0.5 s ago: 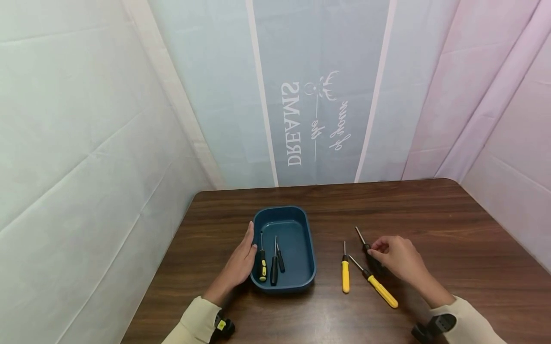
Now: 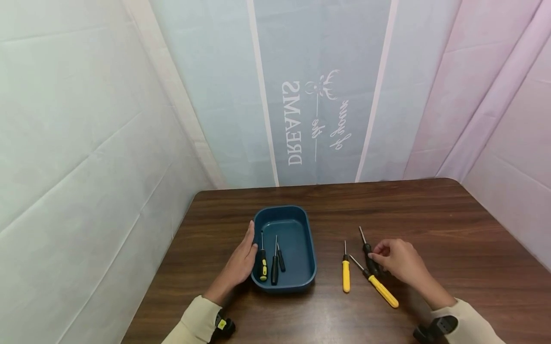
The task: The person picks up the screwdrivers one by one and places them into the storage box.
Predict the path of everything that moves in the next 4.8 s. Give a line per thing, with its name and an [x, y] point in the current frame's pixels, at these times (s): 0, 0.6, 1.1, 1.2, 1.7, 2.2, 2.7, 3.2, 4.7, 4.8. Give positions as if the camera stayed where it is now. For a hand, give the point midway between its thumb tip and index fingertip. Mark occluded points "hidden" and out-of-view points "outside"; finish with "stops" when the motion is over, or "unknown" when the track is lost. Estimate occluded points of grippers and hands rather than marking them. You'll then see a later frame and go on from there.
large black screwdriver: [368, 252] [367, 255] [366, 254] [366, 254] [365, 254] [365, 254] [366, 250] [364, 242] [357, 231] [356, 230]
right hand: [379, 260] [376, 263] [375, 263] [375, 264] [376, 267] [378, 267] [378, 262] [375, 255] [367, 243] [366, 243]

